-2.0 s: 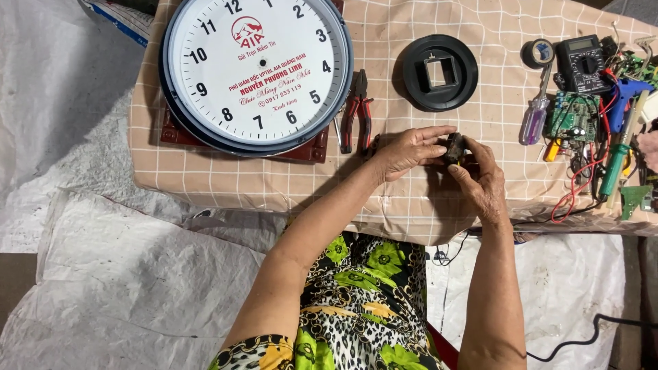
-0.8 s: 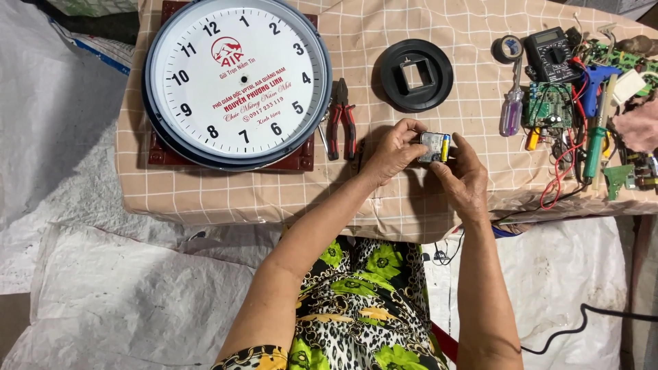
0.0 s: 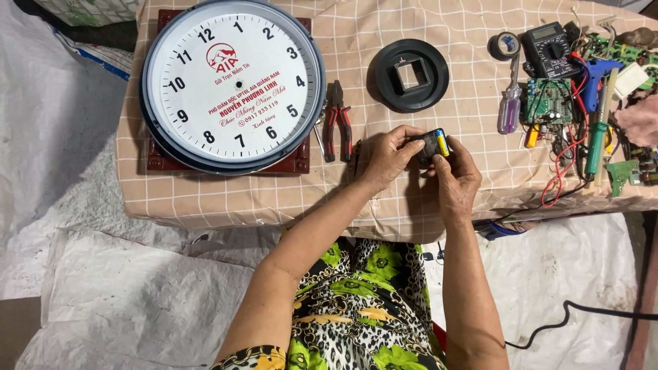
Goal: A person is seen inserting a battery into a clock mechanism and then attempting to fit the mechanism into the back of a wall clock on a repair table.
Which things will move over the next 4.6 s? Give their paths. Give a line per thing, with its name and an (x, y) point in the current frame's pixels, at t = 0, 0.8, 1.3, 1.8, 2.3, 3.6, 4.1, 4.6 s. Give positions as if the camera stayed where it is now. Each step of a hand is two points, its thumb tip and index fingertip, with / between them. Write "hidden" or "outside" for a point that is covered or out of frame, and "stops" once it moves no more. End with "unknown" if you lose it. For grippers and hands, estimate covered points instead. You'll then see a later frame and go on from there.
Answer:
right hand: (437, 156)/(451, 137) (446, 159)/(448, 139) (456, 152)/(454, 148) (439, 162)/(448, 143) stops

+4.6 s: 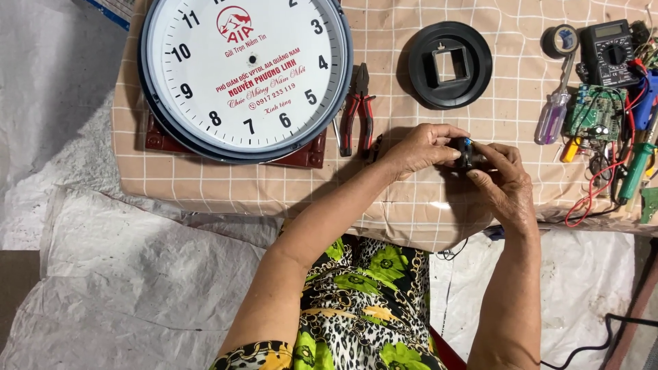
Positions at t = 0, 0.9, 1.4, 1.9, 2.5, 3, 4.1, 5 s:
small black clock mechanism with yellow battery: (465, 154) (465, 156) (467, 154) (466, 154) (470, 147) stops
left hand: (456, 154)/(467, 132) (455, 152)/(467, 133) (457, 148)/(468, 132) (456, 148)/(467, 133) (463, 143)/(464, 123) (458, 148)/(469, 122) (467, 151)/(472, 117) (464, 147)/(474, 114)
right hand: (468, 171)/(476, 144) (465, 172)/(472, 149) (464, 171)/(474, 145) (460, 171)/(469, 146) (492, 162)/(497, 145) (487, 158)/(489, 152) (485, 159)/(483, 152) (475, 163)/(482, 148)

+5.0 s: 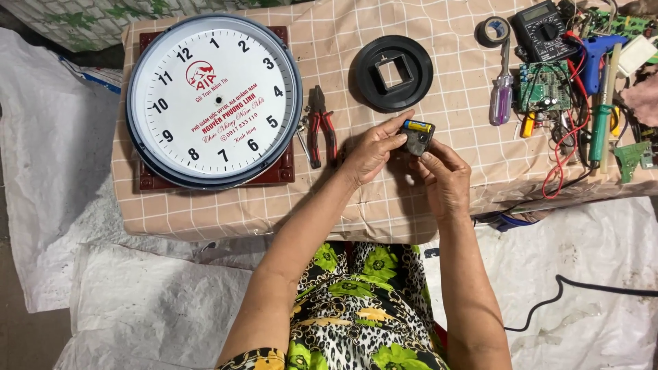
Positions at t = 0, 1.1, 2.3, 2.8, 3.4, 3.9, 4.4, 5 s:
small black clock mechanism with yellow battery: (415, 137) (419, 138) (424, 145) stops
left hand: (409, 141)/(413, 112) (418, 148)/(406, 105) (419, 164)/(421, 122) (420, 169)/(419, 127) (424, 170)/(425, 128) stops
right hand: (425, 154)/(429, 140) (428, 152)/(427, 143) (443, 152)/(446, 135) (419, 161)/(423, 136) (423, 163)/(426, 143) (431, 163)/(436, 141) (426, 162)/(431, 143) (424, 163)/(430, 142)

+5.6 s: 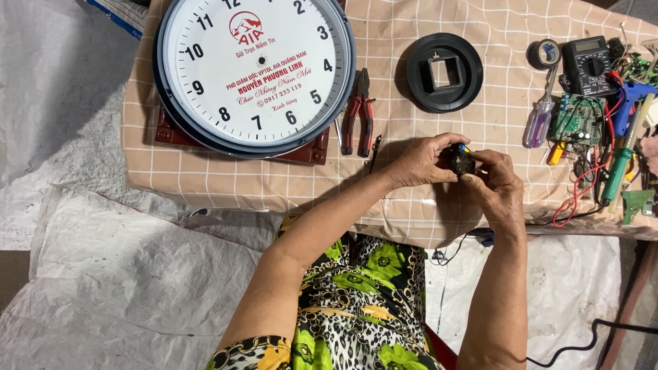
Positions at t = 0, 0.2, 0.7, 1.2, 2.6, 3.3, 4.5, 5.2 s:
small black clock mechanism with yellow battery: (462, 160) (461, 159) (463, 157) (463, 157) (470, 143) (471, 142) (468, 142) (458, 142)
left hand: (456, 182)/(469, 141) (455, 182)/(470, 138) (454, 160)/(467, 131) (455, 160)/(469, 131) (461, 151)/(459, 116) (463, 155)/(467, 115) (457, 155)/(461, 122) (450, 142)/(450, 119)
right hand: (461, 174)/(471, 154) (460, 173)/(471, 152) (461, 171)/(473, 150) (457, 172)/(470, 150) (480, 155)/(488, 144) (466, 154)/(481, 144) (478, 156)/(480, 146) (464, 157)/(485, 136)

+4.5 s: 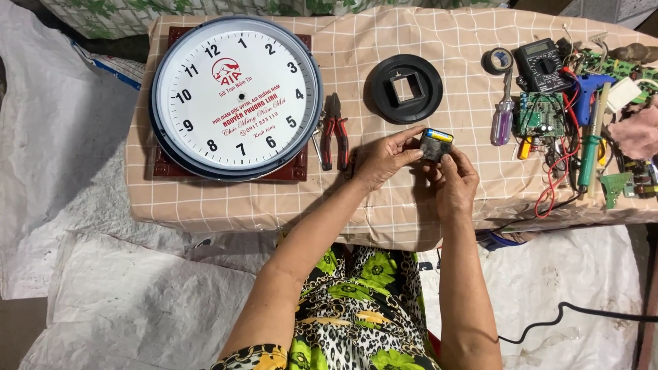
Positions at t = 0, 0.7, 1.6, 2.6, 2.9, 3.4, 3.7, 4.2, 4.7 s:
small black clock mechanism with yellow battery: (435, 144) (426, 145) (435, 141) (450, 139) (435, 139) (432, 145) (425, 149) (418, 151) (415, 146)
round black plastic cover with square hole: (405, 88) (405, 88) (403, 90) (421, 111) (422, 128) (419, 137) (419, 142) (416, 145) (412, 143)
left hand: (424, 155)/(424, 127) (418, 145)/(417, 126) (417, 162)/(431, 109) (391, 99)/(397, 111) (391, 122)/(397, 128) (395, 121)/(403, 122) (397, 113)/(406, 124) (395, 112)/(402, 125) (411, 142)/(402, 128)
right hand: (447, 157)/(448, 147) (432, 158)/(449, 137) (437, 154)/(457, 125) (445, 159)/(477, 126) (424, 158)/(457, 125) (424, 163)/(453, 131) (421, 168)/(439, 131) (419, 166)/(433, 132) (437, 149)/(459, 123)

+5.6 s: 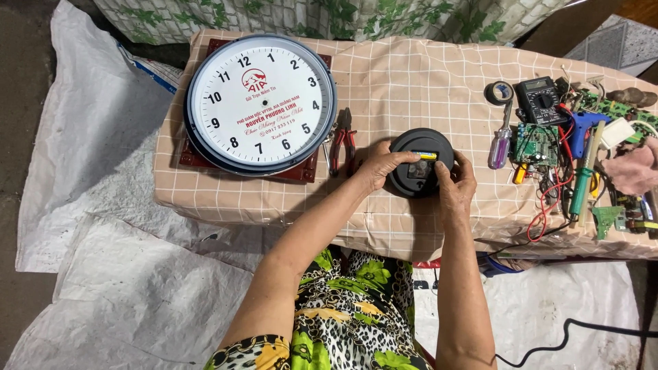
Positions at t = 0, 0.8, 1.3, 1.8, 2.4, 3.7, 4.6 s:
small black clock mechanism with yellow battery: (422, 165) (421, 157) (422, 153) (417, 150) (421, 151) (435, 149) (423, 148)
round black plastic cover with square hole: (419, 163) (419, 156) (420, 152) (414, 149) (418, 151) (440, 147) (424, 148)
left hand: (417, 161)/(411, 150) (421, 157)/(409, 144) (420, 151)/(408, 138) (423, 145)/(407, 136) (405, 129)/(395, 129) (417, 152)/(412, 132) (421, 142)/(415, 131)
right hand: (437, 162)/(454, 151) (427, 164)/(456, 148) (432, 159)/(457, 144) (395, 170)/(422, 148) (403, 175)/(424, 150) (449, 160)/(445, 165) (438, 162)/(435, 160)

